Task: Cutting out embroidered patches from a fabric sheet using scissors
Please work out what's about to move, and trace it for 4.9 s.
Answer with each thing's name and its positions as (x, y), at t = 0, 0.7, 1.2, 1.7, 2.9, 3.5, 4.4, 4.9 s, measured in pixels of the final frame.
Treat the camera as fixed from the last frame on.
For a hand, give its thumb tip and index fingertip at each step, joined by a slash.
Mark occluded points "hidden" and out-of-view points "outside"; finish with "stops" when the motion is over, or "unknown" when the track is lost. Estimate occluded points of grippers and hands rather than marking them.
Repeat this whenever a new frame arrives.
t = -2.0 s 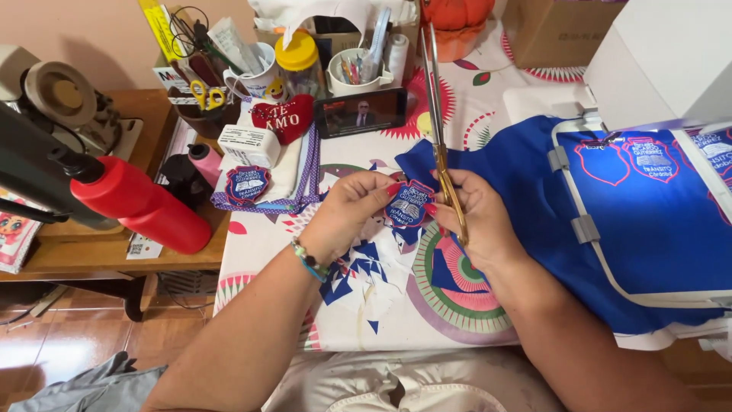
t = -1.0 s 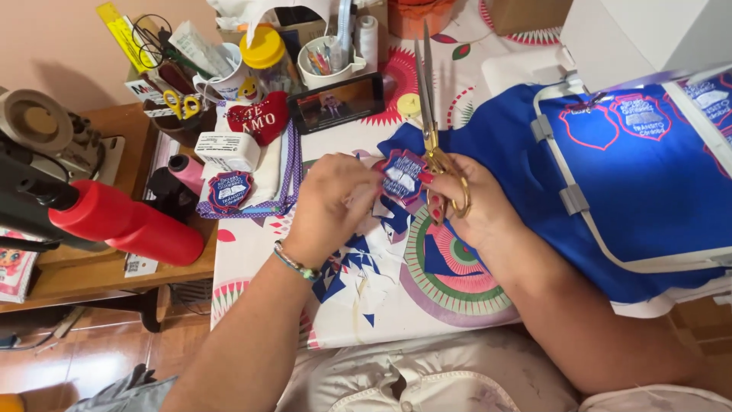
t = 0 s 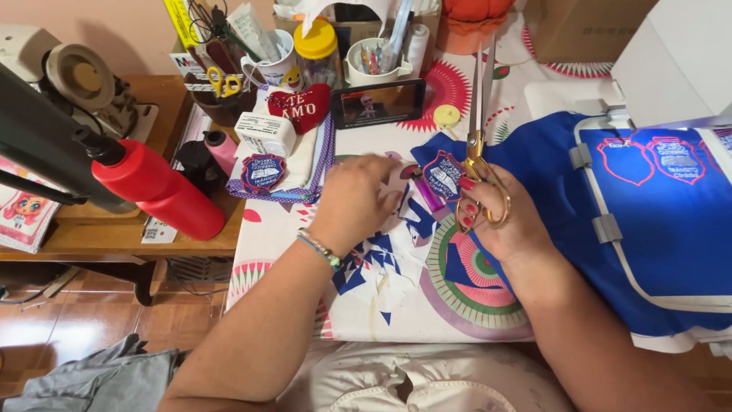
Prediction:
blue embroidered shield patch: (444, 176) (378, 126) (383, 121) (383, 126) (264, 86) (391, 144) (423, 163) (413, 175)
large gold-handled scissors: (476, 144) (460, 155) (428, 166) (422, 169) (406, 213) (402, 236) stops
purple lighter: (428, 195) (428, 195) (428, 195) (428, 195) (428, 195) (428, 195) (469, 160) (455, 169)
left hand: (395, 195)/(397, 168) (366, 143)/(370, 152) (362, 135)/(369, 143) (375, 143)/(384, 146) (259, 103)/(256, 107) (380, 153)/(386, 137) (410, 179)/(423, 178) (409, 180)/(406, 187)
right hand: (458, 182)/(465, 175) (452, 200)/(452, 170) (421, 225)/(452, 166) (413, 228)/(440, 176) (432, 249)/(420, 215) (433, 227)/(427, 225) (445, 152)/(440, 157) (422, 168)/(428, 171)

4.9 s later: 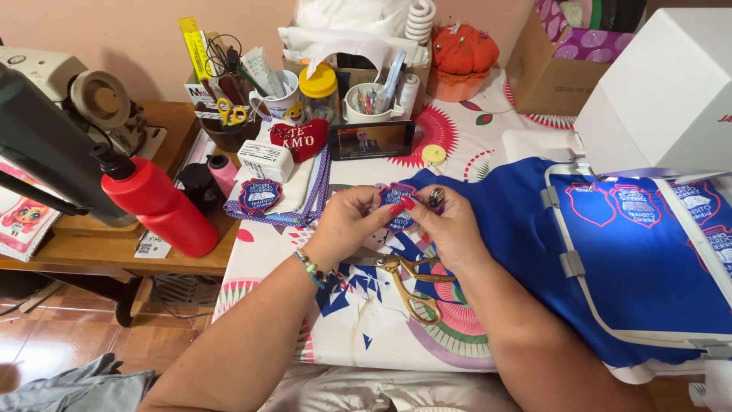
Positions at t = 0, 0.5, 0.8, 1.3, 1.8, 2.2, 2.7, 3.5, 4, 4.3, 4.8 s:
blue embroidered shield patch: (397, 205) (395, 198) (384, 197) (366, 181) (372, 184) (372, 184) (379, 191) stops
purple lighter: (435, 201) (436, 204) (431, 207) (396, 211) (402, 226) (398, 231) (409, 227) (407, 225) (406, 222) (409, 224) (400, 225)
left hand: (393, 209)/(390, 215) (388, 195)/(387, 197) (379, 188)/(378, 185) (367, 181)/(365, 185) (371, 183)/(369, 192) (372, 183)/(369, 191) (375, 187)/(374, 199) (376, 190)/(373, 204) stops
right hand: (406, 199)/(412, 202) (411, 202)/(415, 204) (401, 204)/(405, 209) (391, 217)/(390, 207) (413, 193)/(382, 221) (399, 206)/(390, 212) (406, 202)/(397, 225) (410, 206)/(395, 216) (412, 195)/(394, 216) (408, 202)/(399, 216) (405, 204)/(395, 203)

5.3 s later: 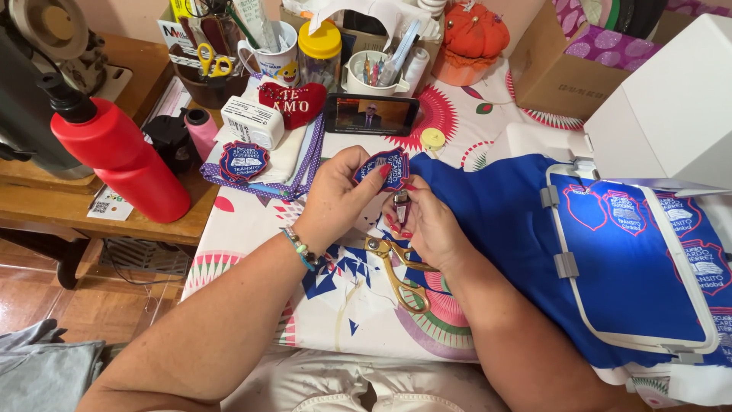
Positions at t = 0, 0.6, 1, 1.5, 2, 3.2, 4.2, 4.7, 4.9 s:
blue embroidered shield patch: (382, 169) (384, 170) (384, 172) (385, 174) (383, 172) (381, 170) (363, 147) (343, 130) (347, 134)
purple lighter: (401, 208) (407, 204) (408, 202) (408, 203) (408, 203) (412, 201) (401, 202) (399, 217) (437, 207)
left hand: (378, 167)/(373, 180) (381, 169)/(377, 178) (383, 170)/(377, 181) (383, 172)/(378, 182) (381, 172)/(377, 180) (376, 169)/(372, 179) (367, 146)/(361, 156) (346, 129)/(342, 141) (344, 134)/(338, 142)
right hand: (407, 188)/(395, 182) (414, 186)/(401, 181) (417, 184)/(405, 180) (417, 184)/(404, 180) (417, 183)/(405, 180) (421, 173)/(404, 181) (382, 209)/(382, 197) (370, 223)/(374, 223) (470, 195)/(432, 227)

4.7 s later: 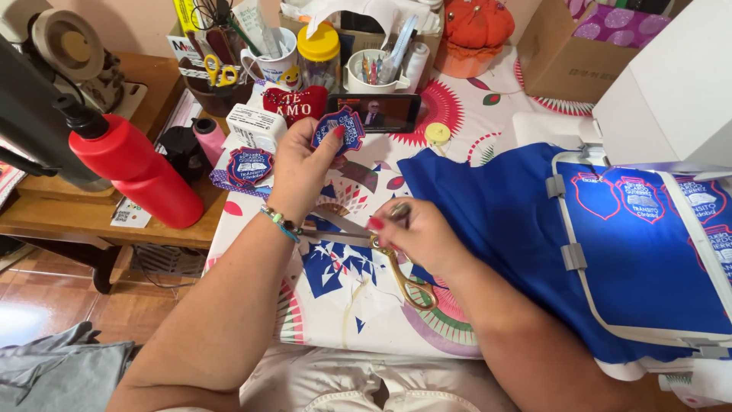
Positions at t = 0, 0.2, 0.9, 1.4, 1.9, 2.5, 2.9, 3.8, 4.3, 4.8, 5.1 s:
blue embroidered shield patch: (339, 130) (344, 134) (345, 131) (372, 166) (369, 165) (369, 165) (368, 166) (379, 171) (383, 173) stops
purple lighter: (399, 214) (434, 202) (441, 214) (392, 240) (392, 239) (392, 236) (390, 235) (416, 202) stops
left hand: (341, 129)/(339, 141) (341, 134)/(336, 142) (342, 131)/(338, 141) (373, 169)/(362, 170) (368, 166)/(358, 168) (370, 166)/(359, 171) (370, 167)/(360, 169) (379, 169)/(374, 178) (380, 171)/(375, 181) stops
right hand: (371, 221)/(375, 221) (466, 189)/(431, 223) (471, 212)/(430, 229) (368, 232)/(351, 225) (368, 230)/(354, 229) (367, 232)/(357, 227) (369, 227)/(356, 218) (416, 172)/(401, 195) (416, 179)/(406, 181) stops

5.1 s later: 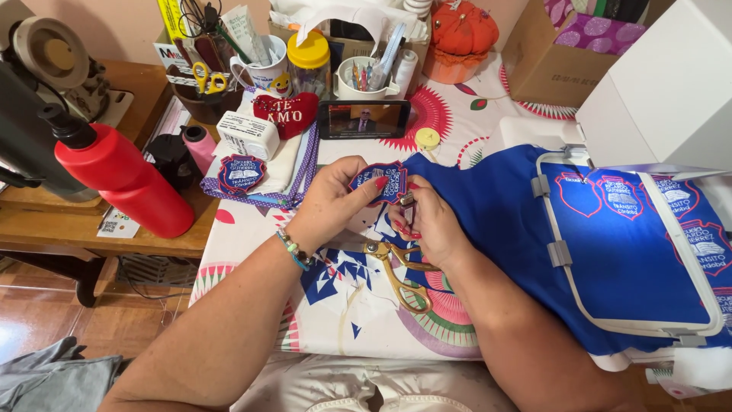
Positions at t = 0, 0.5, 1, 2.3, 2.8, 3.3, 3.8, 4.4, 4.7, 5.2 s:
blue embroidered shield patch: (380, 182) (381, 183) (370, 174) (381, 180) (384, 178) (379, 182) (376, 208) (368, 224) (365, 228) (371, 224)
purple lighter: (408, 209) (408, 210) (410, 206) (423, 191) (431, 187) (425, 190) (406, 200) (406, 203) stops
left hand: (377, 181)/(374, 189) (381, 181)/(376, 190) (363, 173)/(362, 183) (371, 163)/(362, 192) (384, 179)/(376, 181) (386, 181)/(382, 172) (400, 204)/(400, 195) (395, 203)/(401, 196) (395, 206)/(398, 199) (395, 208)/(395, 205)
right hand: (410, 188)/(394, 187) (409, 188)/(394, 188) (411, 173)/(405, 190) (392, 187)/(398, 188) (403, 179)/(405, 186) (398, 185)/(400, 193) (382, 213)/(383, 205) (378, 215)/(385, 210) (375, 219)/(381, 215) (376, 215)/(375, 205)

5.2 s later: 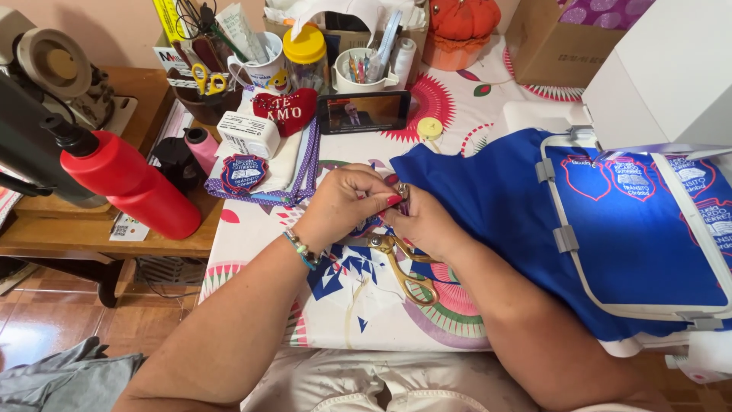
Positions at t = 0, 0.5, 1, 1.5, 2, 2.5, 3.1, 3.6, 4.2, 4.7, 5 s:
blue embroidered shield patch: (373, 217) (378, 210) (382, 175) (365, 154) (378, 161) (379, 162) (381, 164) (379, 163) (379, 167) stops
purple lighter: (403, 196) (403, 191) (432, 181) (403, 202) (405, 200) (406, 197) (402, 197) (405, 192) (410, 186) (412, 185) (409, 190)
left hand: (395, 200)/(396, 198) (398, 193)/(399, 190) (390, 177)/(383, 182) (363, 157)/(367, 163) (374, 163)/(373, 179) (377, 163)/(379, 178) (377, 165)/(380, 181) (376, 165)/(378, 180) (378, 167)/(379, 181) stops
right hand: (378, 208)/(376, 198) (387, 205)/(384, 194) (400, 178)/(400, 187) (404, 171)/(387, 182) (404, 172)/(383, 192) (408, 176)/(393, 170) (408, 180)/(395, 173) (411, 175)/(396, 170) (418, 170)/(404, 161) stops

